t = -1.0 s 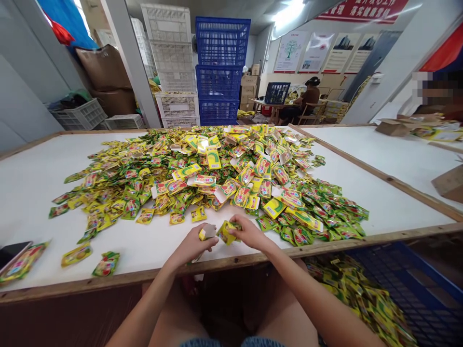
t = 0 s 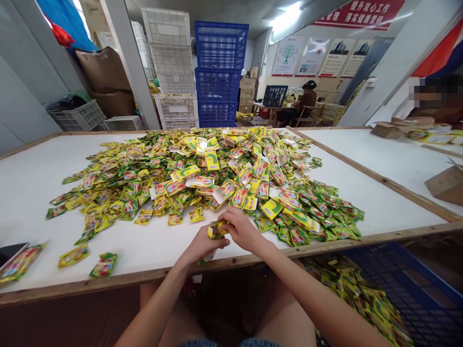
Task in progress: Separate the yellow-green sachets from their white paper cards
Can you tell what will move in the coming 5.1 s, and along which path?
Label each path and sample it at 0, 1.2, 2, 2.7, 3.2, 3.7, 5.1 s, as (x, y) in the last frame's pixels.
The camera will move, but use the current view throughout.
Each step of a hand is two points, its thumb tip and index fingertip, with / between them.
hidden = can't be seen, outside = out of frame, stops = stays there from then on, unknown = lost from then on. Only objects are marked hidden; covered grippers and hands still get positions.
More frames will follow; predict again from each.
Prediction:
small yellow-green carton with white flap: (212, 241) (218, 246) (222, 243) (222, 246) (221, 247) hidden hidden
small yellow-green carton with white flap: (208, 192) (208, 192) (208, 192) (208, 192) (208, 192) (209, 192) (179, 242)
left hand: (230, 242)/(225, 236) (224, 242)/(223, 231) (221, 239)/(211, 226) (219, 243)/(222, 237) (218, 241)/(222, 239) (223, 199)/(220, 201) (186, 229)/(190, 226)
right hand: (224, 224)/(218, 223) (215, 237)/(215, 238) (231, 236)/(231, 228) (226, 241)/(221, 235) (225, 240)/(221, 235) (330, 246)/(329, 240) (236, 243)/(233, 216)

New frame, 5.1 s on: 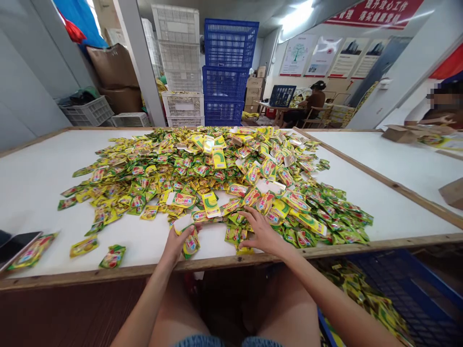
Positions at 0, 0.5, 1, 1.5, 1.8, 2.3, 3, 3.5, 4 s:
small yellow-green carton with white flap: (188, 238) (211, 240) (209, 245) (205, 240) (209, 240) (217, 244) (218, 241) (217, 239) (220, 237)
bunch of yellow-green sachets: (236, 229) (236, 236) (234, 235) (232, 224) (233, 225) (224, 224) hidden hidden hidden
left hand: (194, 226)/(197, 223) (226, 239)/(228, 234) (221, 241)/(225, 230) (213, 229)/(218, 222) (217, 230)/(222, 224) (235, 237)/(231, 234) (233, 237)/(232, 226) (225, 239)/(220, 222) (219, 236)/(214, 226)
right hand: (242, 242)/(240, 215) (239, 230)/(245, 236) (241, 233)/(241, 230) (241, 225)/(243, 224) (235, 224)/(234, 222) (230, 222)/(225, 224) (221, 229)/(222, 236) (223, 233)/(218, 230) (226, 231)/(223, 233)

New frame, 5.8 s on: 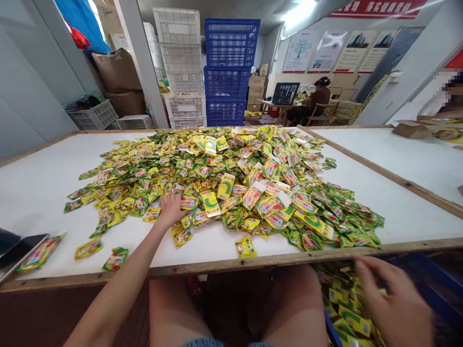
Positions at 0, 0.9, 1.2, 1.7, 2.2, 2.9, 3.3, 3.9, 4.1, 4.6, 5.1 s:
small yellow-green carton with white flap: (185, 202) (207, 246) (206, 243) (218, 246) (218, 244) (219, 247) (218, 248) (219, 247) (219, 248) (219, 247) (218, 242)
bunch of yellow-green sachets: (233, 219) (233, 219) (248, 220) (243, 244) (248, 228) (223, 228) (220, 228) (218, 233) (218, 233) (218, 235) hidden
left hand: (187, 210)/(183, 194) (215, 241)/(214, 235) (214, 238)/(213, 233) (230, 242)/(231, 236) (229, 242)/(228, 233) (234, 243)/(231, 236) (233, 241)/(231, 237) (230, 242)/(229, 234) (231, 243)/(229, 234) (230, 243)/(229, 231) (219, 238)/(210, 226)

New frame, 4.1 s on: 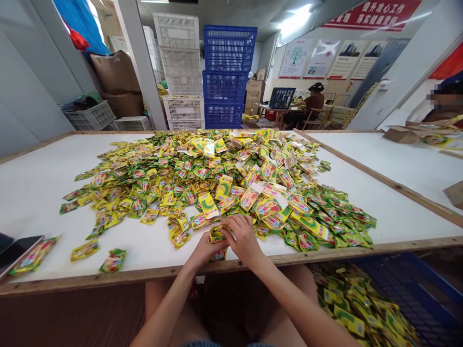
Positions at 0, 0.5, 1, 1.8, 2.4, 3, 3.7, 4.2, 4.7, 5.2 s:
small yellow-green carton with white flap: (198, 221) (198, 221) (198, 221) (198, 221) (198, 221) (202, 220) (217, 244) (208, 237) (213, 236) (207, 242)
small yellow-green carton with white flap: (208, 205) (208, 205) (208, 205) (208, 205) (208, 205) (211, 206) (205, 219) stops
left hand: (230, 242)/(228, 234) (229, 242)/(228, 231) (217, 238)/(209, 226) (212, 239)/(214, 237) (213, 241)/(216, 239) (205, 211)/(216, 202) (210, 245)/(214, 244) (217, 244)/(219, 236) (221, 233)/(225, 223) (213, 234)/(216, 222)
right hand: (226, 229)/(221, 227) (225, 232)/(222, 231) (228, 235)/(226, 226) (218, 238)/(215, 236) (219, 241)/(215, 237) (352, 266)/(346, 258) (226, 244)/(222, 234) (244, 221)/(240, 214) (238, 218)/(233, 215) (247, 212)/(247, 213)

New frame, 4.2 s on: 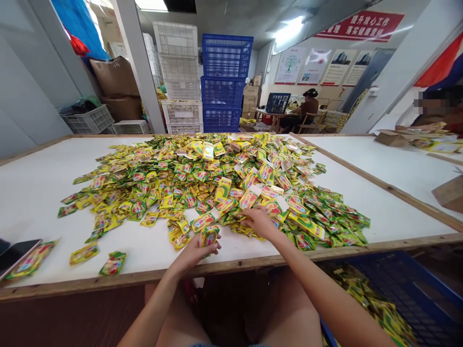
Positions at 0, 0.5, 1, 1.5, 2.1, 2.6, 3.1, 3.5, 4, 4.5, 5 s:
small yellow-green carton with white flap: (209, 237) (214, 236) (208, 242) (213, 240) (204, 242) (206, 231) (215, 253) (219, 253) (221, 253) (225, 244) (222, 243)
bunch of yellow-green sachets: (242, 223) (237, 221) (244, 221) (232, 223) (240, 241) (234, 254) (226, 263) (231, 229) (223, 236) (225, 229) hidden
left hand: (218, 244)/(219, 237) (222, 232)/(225, 223) (213, 234)/(216, 223) (223, 235)/(224, 229) (208, 241)/(206, 235) (211, 240)/(210, 232) (219, 260)/(228, 251) (233, 255)/(231, 248) (236, 252)/(234, 246) (237, 246)/(235, 239) (233, 242)/(231, 236)
right hand: (243, 221)/(239, 215) (238, 218)/(232, 216) (246, 212)/(246, 213) (236, 217)/(234, 216) (239, 242)/(240, 242) (235, 251)/(233, 239) (230, 260)/(223, 251) (239, 227)/(235, 220) (231, 237)/(222, 230) (225, 231)/(227, 230) (223, 236)/(224, 238)

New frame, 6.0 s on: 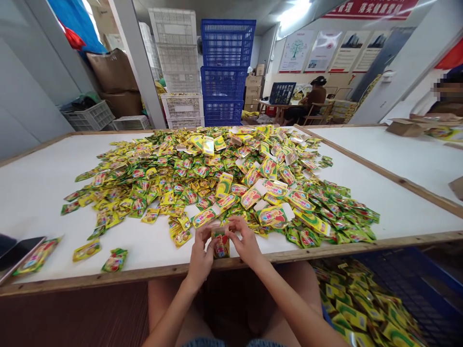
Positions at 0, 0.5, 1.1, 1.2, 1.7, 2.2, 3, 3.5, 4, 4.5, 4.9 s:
small yellow-green carton with white flap: (221, 243) (220, 244) (328, 248) hidden hidden hidden hidden hidden hidden hidden hidden
small yellow-green carton with white flap: (206, 216) (206, 216) (208, 213) (210, 213) (195, 237) (215, 244) (211, 238) (209, 251) (211, 239) (212, 245) (214, 246)
bunch of yellow-green sachets: hidden hidden hidden hidden (231, 225) (237, 228) (227, 226) (232, 228) (238, 220) (219, 220) (214, 227)
left hand: (217, 237)/(218, 229) (218, 234)/(220, 231) (213, 220)/(212, 208) (214, 219)/(211, 202) (207, 230)/(198, 217) (225, 233)/(225, 228) (213, 225)/(219, 223) (219, 240)/(224, 230) (222, 236)/(215, 223) (227, 238)/(226, 234) (229, 239)/(227, 231)
right hand: (228, 231)/(224, 225) (225, 232)/(222, 231) (324, 244)/(320, 238) (327, 241)/(324, 235) (241, 230)/(237, 227) (237, 237)/(234, 237) (225, 228)/(221, 219) (230, 223)/(229, 223) (235, 220)/(237, 216) (226, 219)/(220, 214) (219, 224)/(212, 222)

